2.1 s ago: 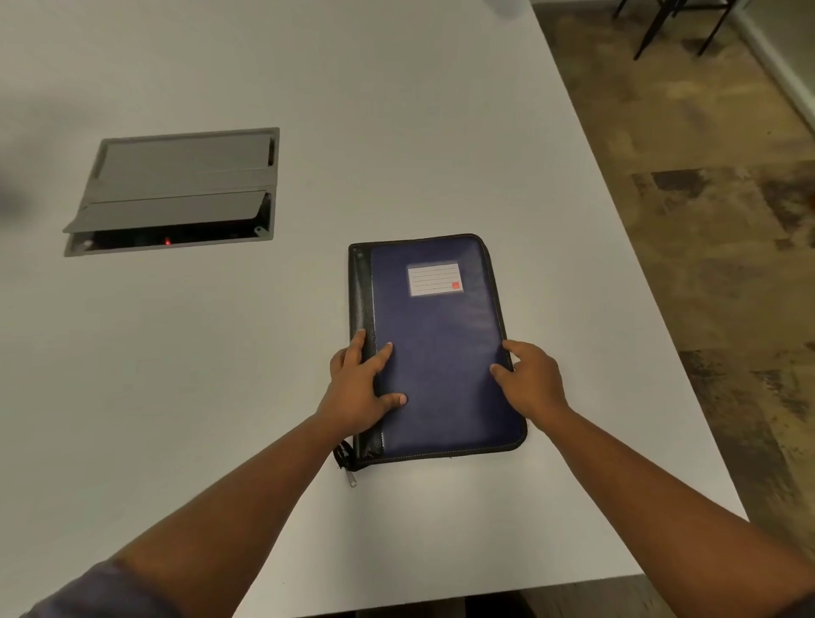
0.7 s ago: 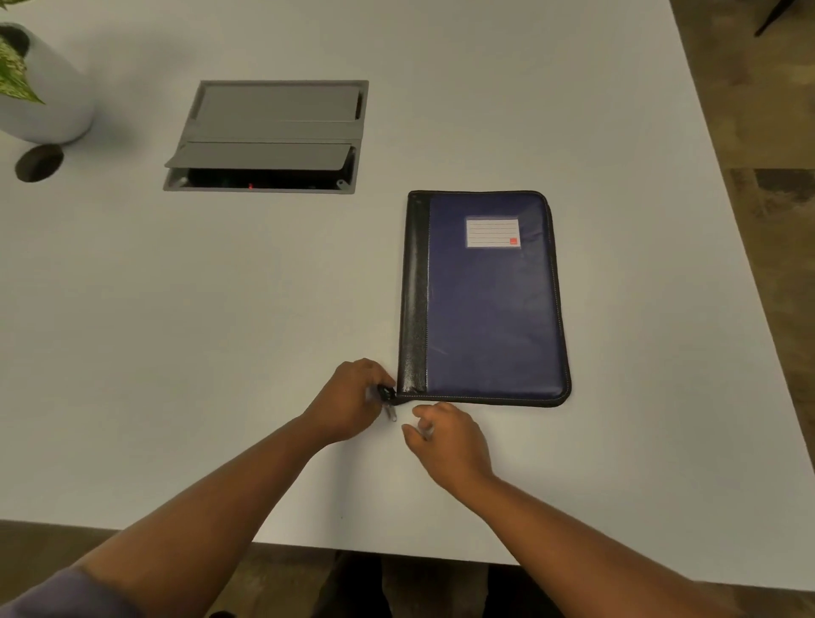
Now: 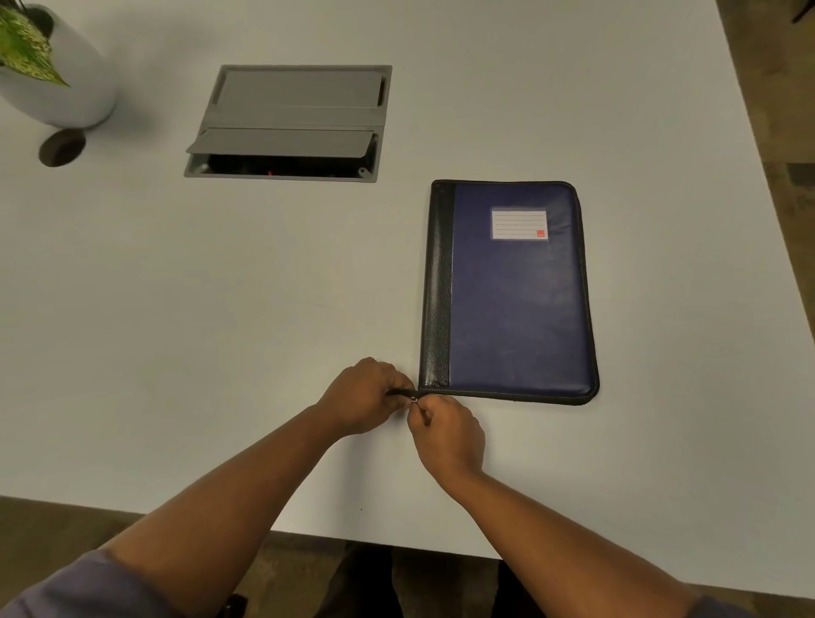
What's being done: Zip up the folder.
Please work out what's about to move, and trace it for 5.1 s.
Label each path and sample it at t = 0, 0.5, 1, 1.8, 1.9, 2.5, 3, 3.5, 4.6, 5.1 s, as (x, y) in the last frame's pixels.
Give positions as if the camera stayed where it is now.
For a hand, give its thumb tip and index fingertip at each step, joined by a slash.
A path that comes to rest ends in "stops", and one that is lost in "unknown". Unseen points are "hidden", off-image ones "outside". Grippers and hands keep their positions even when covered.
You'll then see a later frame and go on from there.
blue zippered document folder: (507, 289) (507, 287) (512, 289) (523, 291) stops
left hand: (408, 397)/(414, 396) (404, 384)/(405, 386) (401, 383)/(402, 388) (515, 411)/(542, 338) (543, 414)/(592, 348) (560, 404)/(605, 356) (562, 404)/(595, 347) (618, 395)/(571, 378) (572, 404)/(603, 351) (567, 410)/(604, 353)
right hand: (412, 404)/(419, 422) (440, 401)/(441, 418) (510, 410)/(513, 429) (597, 411)/(612, 432) (598, 410)/(613, 432) (600, 402)/(598, 409) (612, 379)/(609, 385) (611, 380)/(602, 381) (606, 381)/(605, 390) (611, 375)/(610, 387)

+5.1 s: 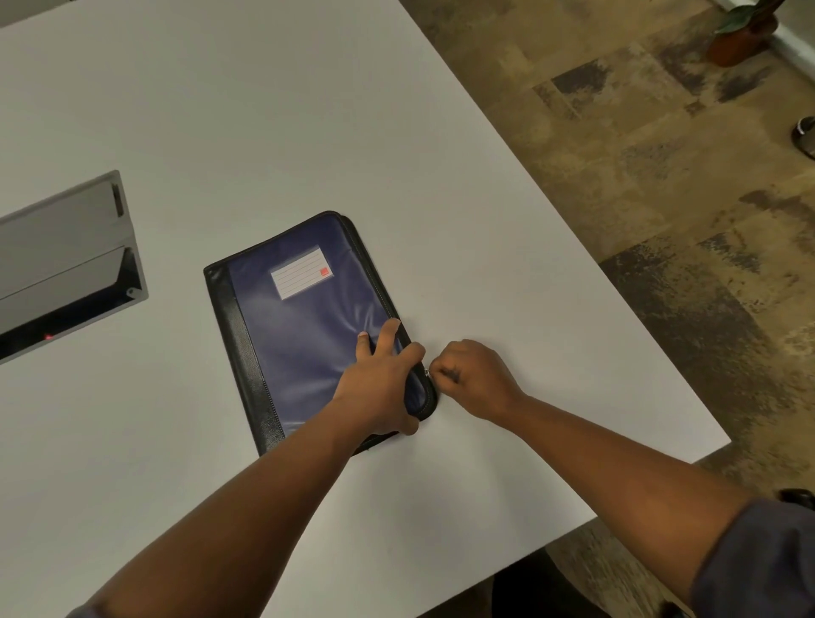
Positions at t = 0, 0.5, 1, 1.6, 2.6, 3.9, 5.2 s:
left hand: (413, 432)/(421, 358) (413, 428)/(425, 348) (396, 307)/(356, 274) (396, 295)/(328, 262) (384, 288)/(326, 263) (361, 239)/(311, 220) (365, 242)/(353, 230)
right hand: (438, 374)/(442, 385) (417, 331)/(418, 339) (413, 332)/(410, 334) (414, 331)/(419, 342) (396, 294)/(391, 296) (388, 288)/(385, 292) (369, 236)/(358, 237)

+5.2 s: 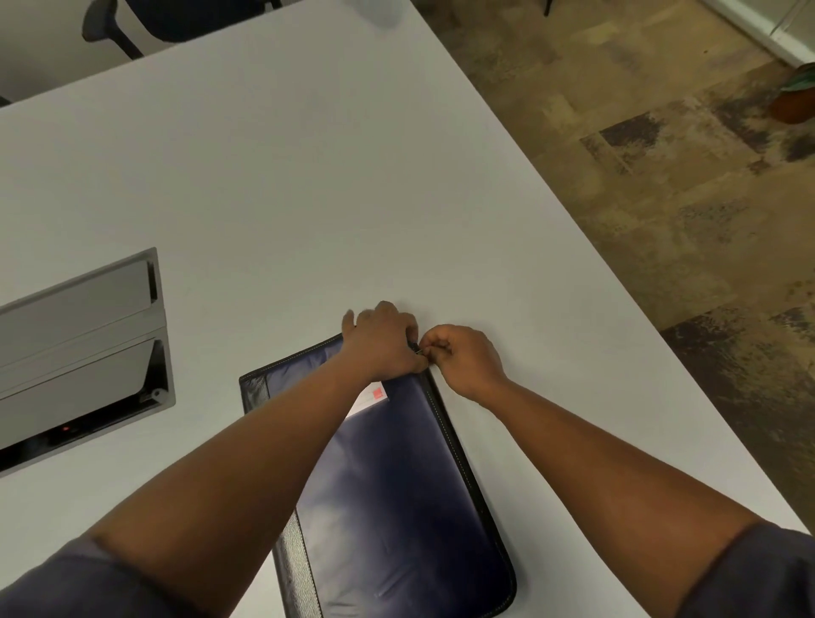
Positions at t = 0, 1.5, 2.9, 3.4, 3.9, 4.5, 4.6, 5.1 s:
left hand: (429, 362)/(413, 342) (383, 316)/(380, 316) (362, 322)/(354, 319) (373, 317)/(361, 314) (325, 333)/(323, 328) (271, 356)/(271, 356) (270, 357)/(270, 359) (285, 355)/(277, 363)
right hand: (432, 349)/(420, 352) (408, 379)/(421, 381) (385, 334)/(393, 331) (381, 335)/(388, 331) (390, 336)/(399, 333) stops

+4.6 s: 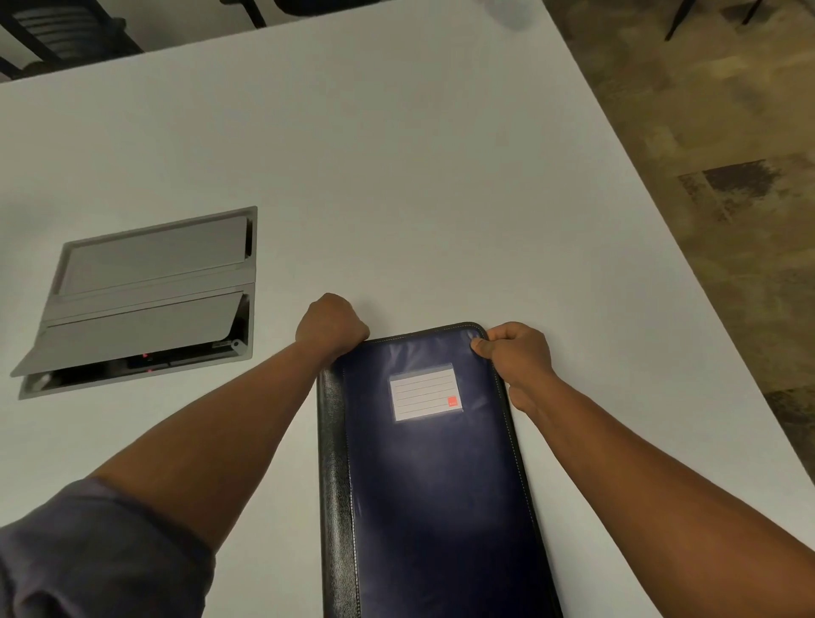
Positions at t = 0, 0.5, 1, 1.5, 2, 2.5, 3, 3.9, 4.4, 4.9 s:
blue zippered document folder: (433, 479) (433, 477) (433, 478) (432, 479) (431, 479) (433, 478) (424, 494) (411, 463) (407, 435) (406, 425)
left hand: (349, 335)/(348, 337) (364, 337)/(355, 342) (369, 343)/(373, 341) (367, 343)/(371, 350) (368, 347)/(371, 339) (359, 375)/(345, 343) (370, 581)/(347, 503) outside/(346, 547) (351, 599)/(344, 518) (353, 575)/(344, 504)
right hand: (470, 339)/(481, 340) (471, 340)/(481, 341) (471, 339)/(481, 339) (471, 340)/(481, 338) (471, 341)/(481, 339) (470, 353)/(489, 334) (488, 568)/(500, 485) (498, 610)/(493, 528) (490, 571)/(487, 495) (486, 549)/(485, 476)

